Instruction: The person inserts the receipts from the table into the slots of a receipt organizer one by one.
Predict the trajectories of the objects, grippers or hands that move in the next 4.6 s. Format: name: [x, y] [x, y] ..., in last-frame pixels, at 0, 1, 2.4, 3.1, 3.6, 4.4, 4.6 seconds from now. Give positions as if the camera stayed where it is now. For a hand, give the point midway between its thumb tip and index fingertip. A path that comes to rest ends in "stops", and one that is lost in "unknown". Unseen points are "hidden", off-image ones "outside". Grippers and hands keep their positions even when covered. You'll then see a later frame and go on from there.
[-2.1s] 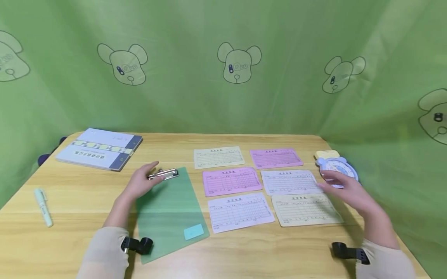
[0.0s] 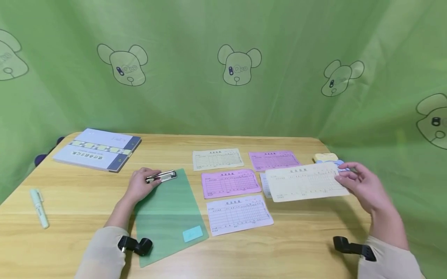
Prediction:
pale yellow receipt: [307, 182] [224, 173] [161, 196] [159, 194] [159, 193] [158, 188] [158, 188]
right hand: [346, 174] [262, 160] [200, 187] [196, 187] [196, 185] [196, 182] [196, 181]

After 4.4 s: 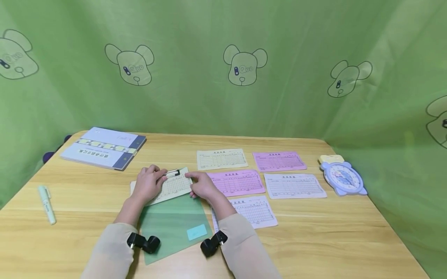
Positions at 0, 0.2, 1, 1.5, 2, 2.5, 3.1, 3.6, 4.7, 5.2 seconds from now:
white receipt: [247, 213] [247, 213] [247, 213] [247, 213] [247, 213] [247, 213] [244, 214] [244, 215] [243, 208] [211, 196]
right hand: [200, 181] [200, 181] [209, 172] [243, 172] [272, 187] [271, 202] [273, 205] [275, 205] [275, 190] [244, 181]

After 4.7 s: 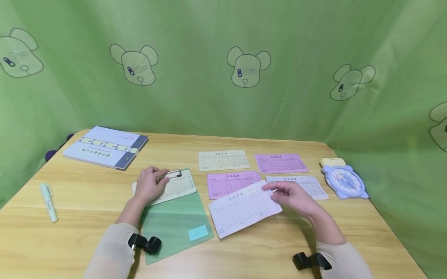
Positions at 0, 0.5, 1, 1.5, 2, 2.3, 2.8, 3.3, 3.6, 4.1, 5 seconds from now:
white receipt: [245, 209] [213, 197] [187, 198] [171, 198] [166, 193] [165, 193] [165, 193] [165, 191] [165, 190] [165, 189] [166, 187]
right hand: [277, 192] [246, 183] [220, 184] [205, 187] [201, 186] [201, 185] [201, 185] [201, 183] [200, 183] stops

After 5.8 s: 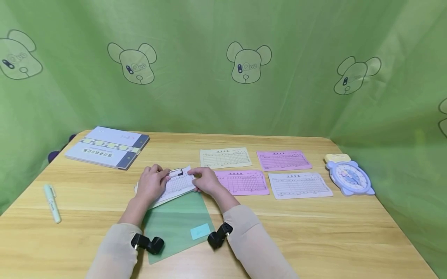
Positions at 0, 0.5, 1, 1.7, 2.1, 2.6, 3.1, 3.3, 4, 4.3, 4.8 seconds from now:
pink receipt: [240, 183] [240, 183] [240, 183] [240, 183] [239, 183] [238, 184] [239, 185] [237, 185] [237, 186] [240, 184] [233, 175]
right hand: [202, 177] [207, 175] [241, 166] [273, 170] [270, 175] [268, 177] [269, 177] [268, 178] [269, 179] [271, 171] [267, 162]

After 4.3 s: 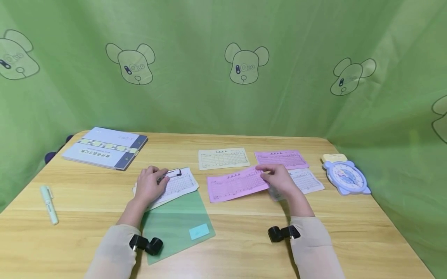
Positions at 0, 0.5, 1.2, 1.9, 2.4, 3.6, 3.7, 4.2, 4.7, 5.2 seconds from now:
pink receipt: [238, 184] [231, 175] [189, 198] [170, 198] [166, 194] [165, 188] stops
right hand: [269, 171] [265, 162] [222, 177] [204, 182] [200, 181] [200, 176] [199, 176] [199, 175] [204, 173] [256, 158]

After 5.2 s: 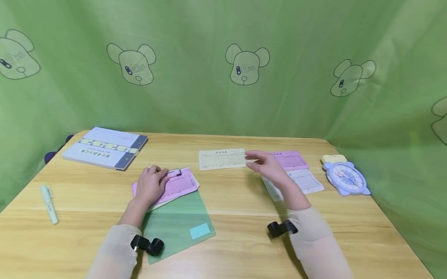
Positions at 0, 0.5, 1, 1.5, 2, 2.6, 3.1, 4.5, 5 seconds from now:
white receipt: [299, 183] [299, 183] [299, 183] [299, 183] [292, 185] [292, 186] [289, 187] stops
right hand: [256, 159] [307, 157] [324, 169] [325, 176] [322, 179] [321, 183] [318, 184] [315, 183] [317, 181]

